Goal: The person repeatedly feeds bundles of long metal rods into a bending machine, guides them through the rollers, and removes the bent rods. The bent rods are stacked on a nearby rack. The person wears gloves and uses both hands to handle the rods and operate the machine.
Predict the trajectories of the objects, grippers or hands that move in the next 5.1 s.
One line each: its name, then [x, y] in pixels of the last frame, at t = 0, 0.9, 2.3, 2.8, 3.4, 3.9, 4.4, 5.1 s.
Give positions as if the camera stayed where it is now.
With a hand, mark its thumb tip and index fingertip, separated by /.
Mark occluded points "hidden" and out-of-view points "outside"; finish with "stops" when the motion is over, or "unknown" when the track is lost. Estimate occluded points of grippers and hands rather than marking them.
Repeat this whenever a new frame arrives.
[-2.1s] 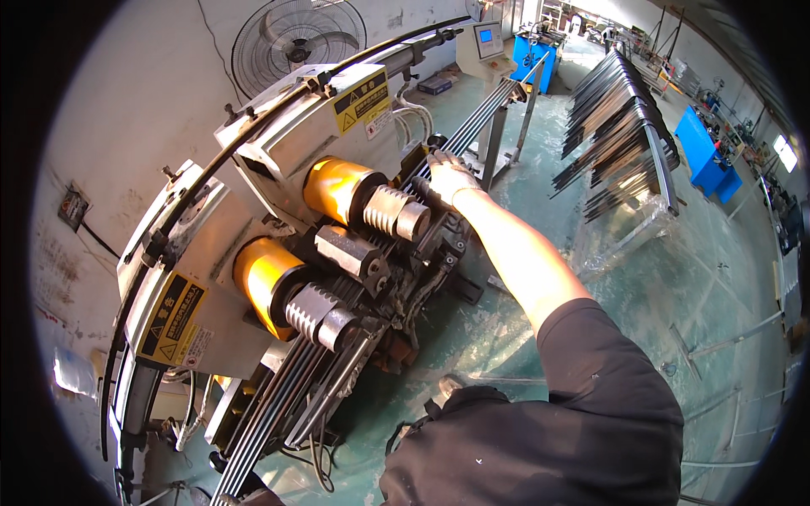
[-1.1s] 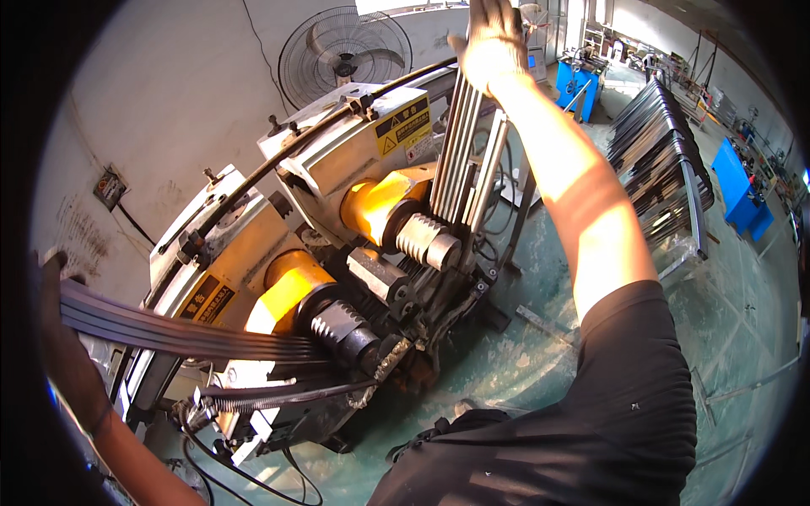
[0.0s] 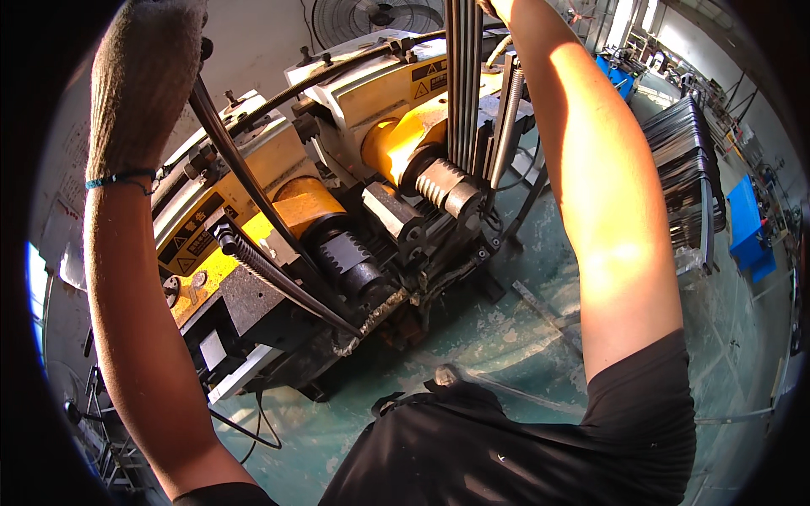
bundle of dark metal rods: [463, 133] [471, 137] [413, 252] [467, 267] [718, 315] [726, 233] [723, 225] [704, 162]
left hand: [189, 28]/[185, 29] [173, 60]/[175, 48] [165, 111]/[162, 100] [108, 266]/[104, 220] [501, 416]/[502, 411] [626, 351]/[624, 345] [713, 246]/[711, 234] [707, 212]/[699, 212]
right hand: outside outside [419, 246]/[413, 226] [446, 244]/[439, 248] [703, 306]/[699, 306] [710, 233]/[710, 237] [709, 204]/[705, 202] [704, 158]/[701, 158]

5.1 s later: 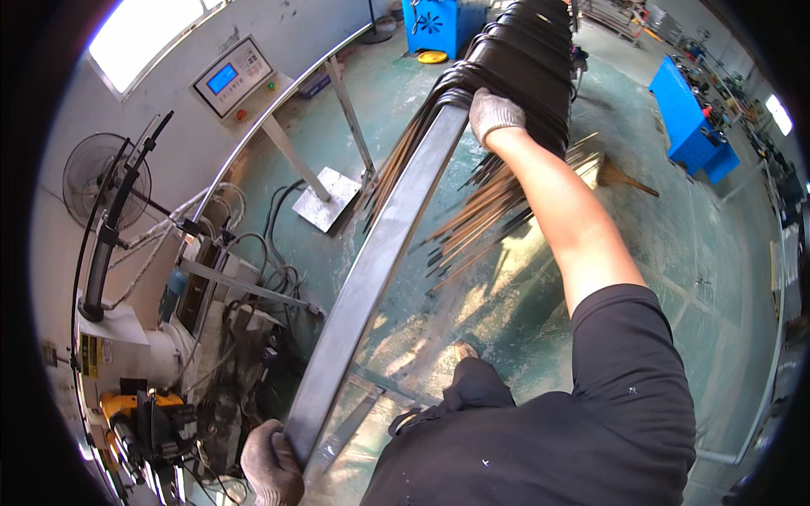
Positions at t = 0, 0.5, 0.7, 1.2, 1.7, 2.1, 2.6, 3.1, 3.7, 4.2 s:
bundle of dark metal rods: [487, 111] [498, 91] [508, 97] hidden hidden hidden hidden hidden hidden hidden
left hand: [278, 435]/[274, 423] [274, 424]/[274, 423] [283, 429]/[277, 425] outside/[387, 505] outside outside outside unknown
right hand: [485, 101]/[487, 101] [492, 104]/[492, 98] [477, 122]/[474, 106] [360, 306]/[334, 298] [440, 389]/[441, 378] [320, 484]/[321, 476] outside outside outside outside

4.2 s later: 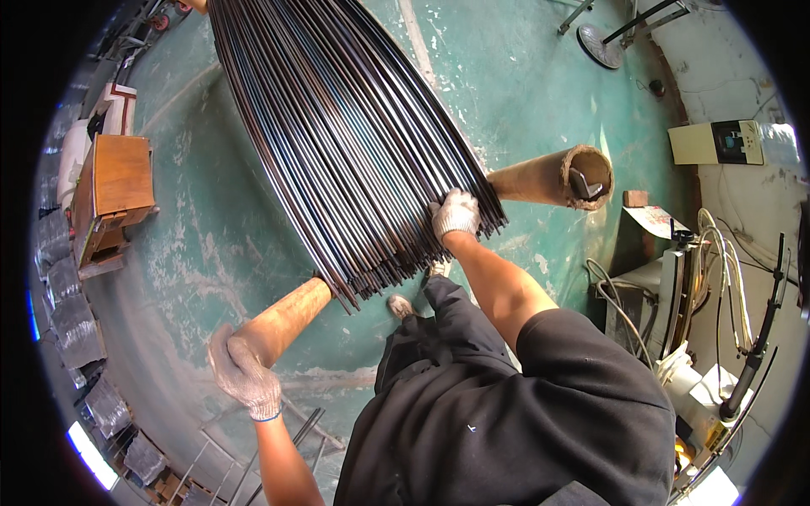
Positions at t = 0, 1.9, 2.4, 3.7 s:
bundle of dark metal rods: [386, 108] [445, 355] [530, 478] [646, 466]
left hand: [231, 341]/[226, 331] [447, 316]/[455, 310] [554, 469]/[562, 457] [710, 373]/[708, 373]
right hand: [432, 206]/[455, 197] [498, 477]/[499, 484] [534, 487]/[538, 488] [636, 480]/[637, 478]

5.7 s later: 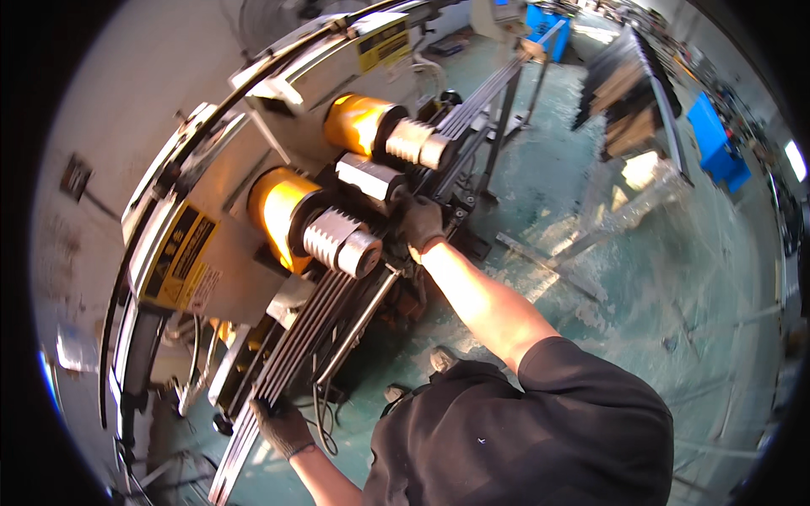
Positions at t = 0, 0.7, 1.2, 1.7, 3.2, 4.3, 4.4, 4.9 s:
bundle of dark metal rods: [383, 228] [371, 243] [332, 308] [377, 244] [338, 270] [314, 257] [318, 253] [316, 241]
left hand: [249, 400]/[255, 383] [220, 483]/[218, 472] [210, 495]/[209, 482] outside/[217, 490] [245, 444]/[244, 422] unknown
right hand: [401, 200]/[400, 200] [497, 325]/[490, 316] [480, 334]/[479, 339] [421, 355]/[428, 362] [492, 179]/[498, 173] [451, 20]/outside outside outside

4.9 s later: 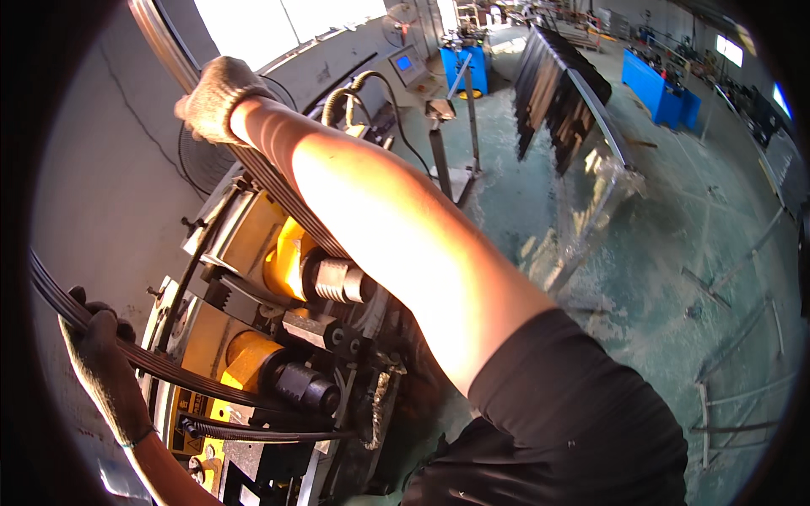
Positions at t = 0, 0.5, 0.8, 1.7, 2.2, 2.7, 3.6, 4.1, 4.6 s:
bundle of dark metal rods: [272, 405] [331, 247] [323, 249] [328, 253] [273, 409] [358, 352] [505, 331] [652, 160] [611, 130]
left hand: [102, 309]/[89, 283] [115, 299]/[103, 280] [105, 286]/[104, 287] [117, 301]/[114, 291] [106, 316]/[102, 309] [96, 340]/[106, 338] outside [530, 409]/[532, 397] [579, 346]/[565, 346]
right hand: [215, 118]/[204, 99] [194, 99]/[202, 108] [188, 99]/[194, 104] [228, 103]/[238, 112] [231, 123]/[249, 110] [377, 311]/[379, 308] [482, 290]/[479, 294] [646, 165]/[646, 161] [620, 132]/[617, 128]

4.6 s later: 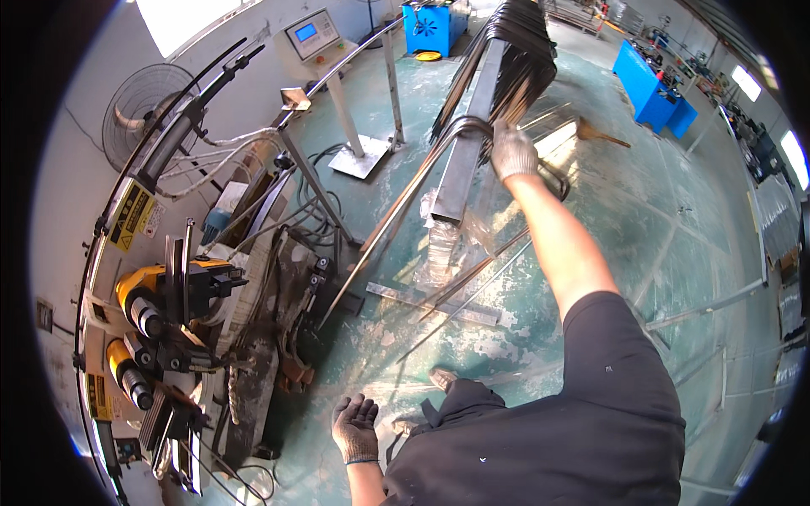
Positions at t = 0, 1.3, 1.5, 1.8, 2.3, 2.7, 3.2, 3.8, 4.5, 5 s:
left hand: [354, 407]/[347, 399] outside outside unknown
right hand: [500, 136]/[500, 129] [395, 445]/[399, 436] [374, 463]/[374, 456] outside outside outside outside outside outside outside

